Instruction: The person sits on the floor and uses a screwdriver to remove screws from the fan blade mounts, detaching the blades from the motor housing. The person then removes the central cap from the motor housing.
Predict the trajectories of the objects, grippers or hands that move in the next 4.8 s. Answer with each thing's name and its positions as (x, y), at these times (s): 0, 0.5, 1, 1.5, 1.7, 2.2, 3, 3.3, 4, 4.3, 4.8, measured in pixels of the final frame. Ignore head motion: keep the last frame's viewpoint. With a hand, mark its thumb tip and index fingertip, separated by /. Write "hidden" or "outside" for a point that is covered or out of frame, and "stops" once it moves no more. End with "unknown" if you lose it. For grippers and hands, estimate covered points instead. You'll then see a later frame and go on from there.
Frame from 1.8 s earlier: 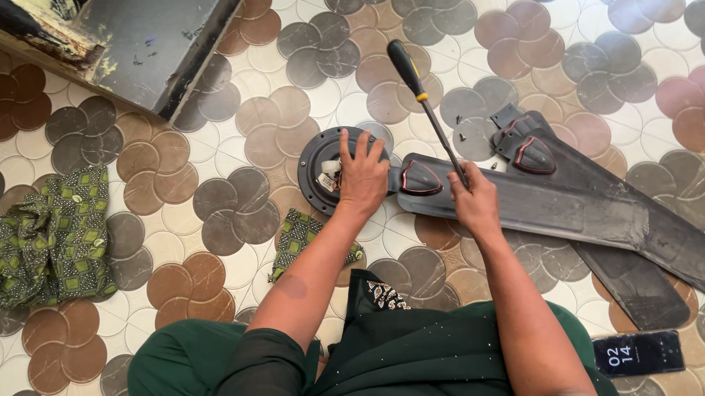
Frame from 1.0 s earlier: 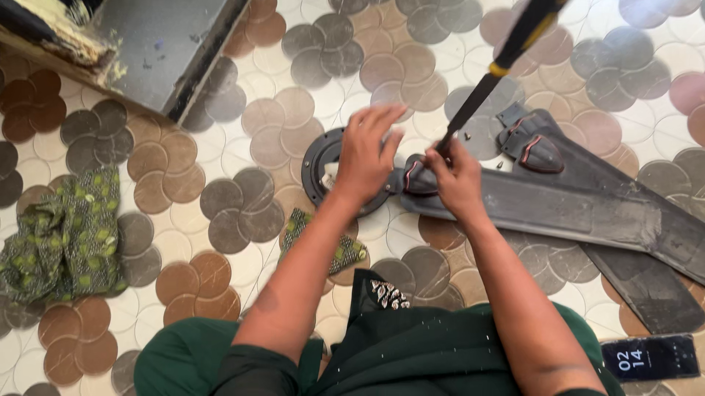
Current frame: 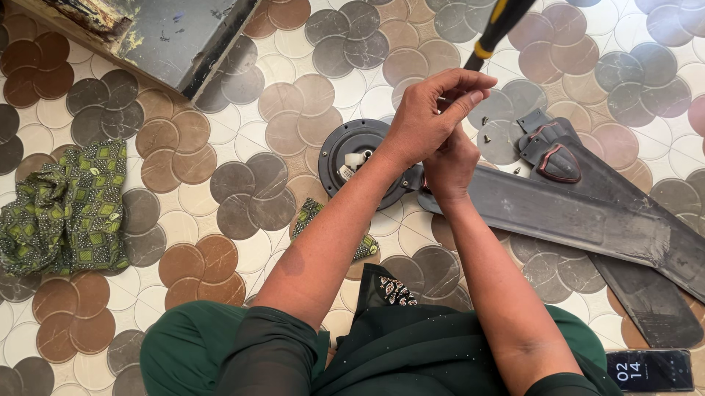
screwdriver with black and yellow handle: (476, 61) (474, 67) (458, 98) (443, 128) (444, 131) (446, 132) (461, 97) (472, 106) (484, 57) (497, 77) (514, 49)
left hand: (479, 100)/(489, 86) (478, 101)/(488, 89) outside (573, 38)/(599, 48) (590, 40)/(617, 37) (578, 90)/(592, 50) (531, 43)/(564, 32) (550, 63)/(587, 46) (569, 44)/(553, 27) (567, 69)/(558, 54) (590, 46)/(575, 53)
right hand: (423, 130)/(436, 115) (422, 133)/(439, 113) (414, 150)/(427, 140) (416, 161)/(426, 156) (419, 159)/(423, 152) (420, 166)/(427, 156) (418, 164)/(422, 155) (414, 159)/(423, 155) (417, 158)/(418, 151) (411, 159)/(417, 143) (412, 160)/(422, 155)

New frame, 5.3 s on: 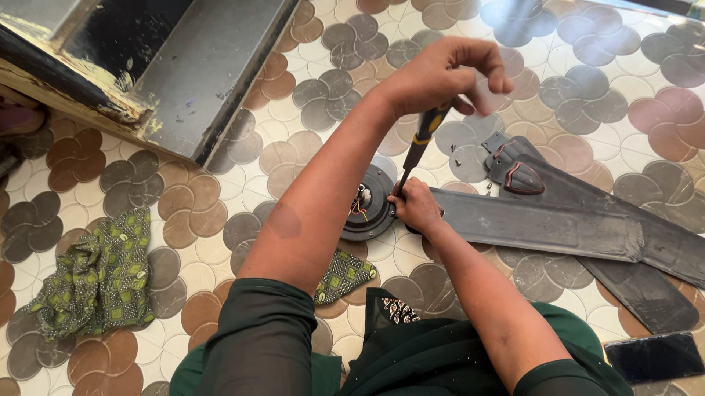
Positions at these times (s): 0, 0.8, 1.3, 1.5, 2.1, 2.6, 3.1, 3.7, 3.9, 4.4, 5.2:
screwdriver with black and yellow handle: (419, 144) (419, 159) hidden hidden hidden (409, 146) (408, 136) (400, 152) (398, 159) (398, 90) (434, 115)
left hand: (470, 85)/(490, 87) (470, 87)/(481, 95) (466, 91)/(477, 97) (462, 93)/(474, 98) (436, 94)/(448, 96) (455, 82)/(458, 67) (437, 97)/(469, 64) (432, 78)/(448, 70) (428, 86)/(445, 77) (401, 78)/(409, 58) (450, 85)/(450, 58)
right hand: (390, 198)/(394, 196) (392, 197)/(392, 190) (398, 197)/(394, 191) (396, 196)/(394, 191) (384, 200)/(393, 184) (394, 203)/(390, 189) (390, 199)/(393, 196) (392, 198)/(394, 195) (391, 197)/(394, 194) (393, 197)/(393, 191) (380, 206)/(391, 179)

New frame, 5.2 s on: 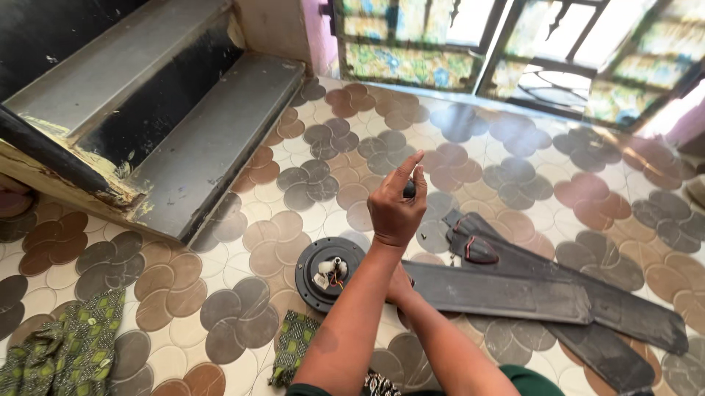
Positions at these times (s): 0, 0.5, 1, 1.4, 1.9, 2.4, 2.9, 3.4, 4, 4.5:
screwdriver with black and yellow handle: (409, 191) (385, 223) (365, 233) (365, 220) (370, 179) (397, 234) (390, 218) (391, 221) (390, 222) (364, 177)
left hand: (421, 168)/(421, 150) (428, 173)/(443, 169) (359, 152)/(365, 143) (386, 172)/(400, 165) (376, 157)/(373, 164) (458, 174)/(445, 179) (432, 163)/(451, 173) (455, 169)/(464, 172) (436, 156)/(446, 162) (364, 156)/(366, 150)
right hand: (363, 273)/(372, 247) (370, 268)/(374, 264) (373, 268)/(375, 260) (372, 270)/(374, 261) (371, 268)/(369, 261) (361, 272)/(366, 269) (363, 272)/(374, 266) (365, 273)/(373, 268) (370, 271)/(368, 266) (368, 271)/(367, 264)

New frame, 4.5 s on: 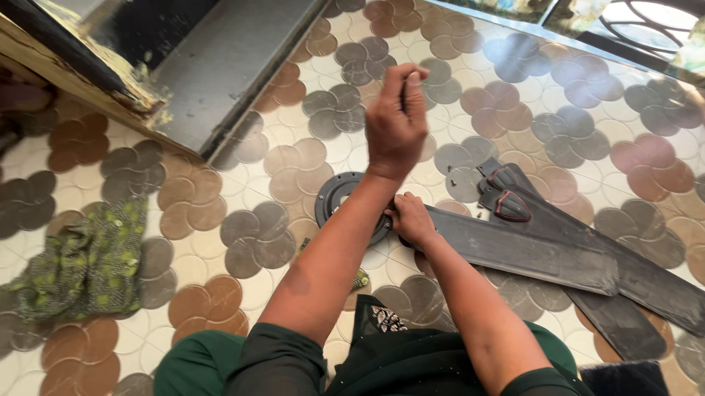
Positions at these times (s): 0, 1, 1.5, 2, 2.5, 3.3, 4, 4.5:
screwdriver with black and yellow handle: (404, 108) (383, 120) (383, 130) (399, 138) (419, 143) (421, 144) (422, 145) (426, 147)
left hand: (418, 77)/(422, 71) (372, 84)/(370, 75) (394, 98)/(392, 83) (416, 113)/(417, 87) (445, 130)/(448, 100) (486, 155)/(502, 157) (444, 124)/(448, 115) (473, 151)/(502, 123)
right hand: (387, 211)/(388, 205) (407, 211)/(404, 197) (401, 208)/(397, 201) (399, 207)/(396, 203) (397, 211)/(395, 204) (395, 207)/(399, 203) (386, 209)/(398, 198) (395, 208)/(398, 188)

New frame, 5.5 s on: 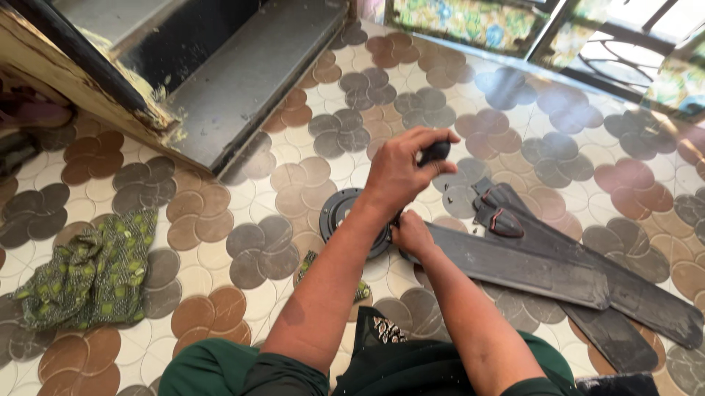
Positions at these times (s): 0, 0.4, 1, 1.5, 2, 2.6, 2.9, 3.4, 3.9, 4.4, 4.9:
screwdriver with black and yellow handle: (427, 160) (419, 162) (309, 251) (341, 253) stops
left hand: (460, 168)/(454, 135) (452, 141)/(428, 139) (244, 217)/(252, 231) (313, 236)/(288, 229) (389, 255)/(372, 216) (390, 260)/(374, 215) stops

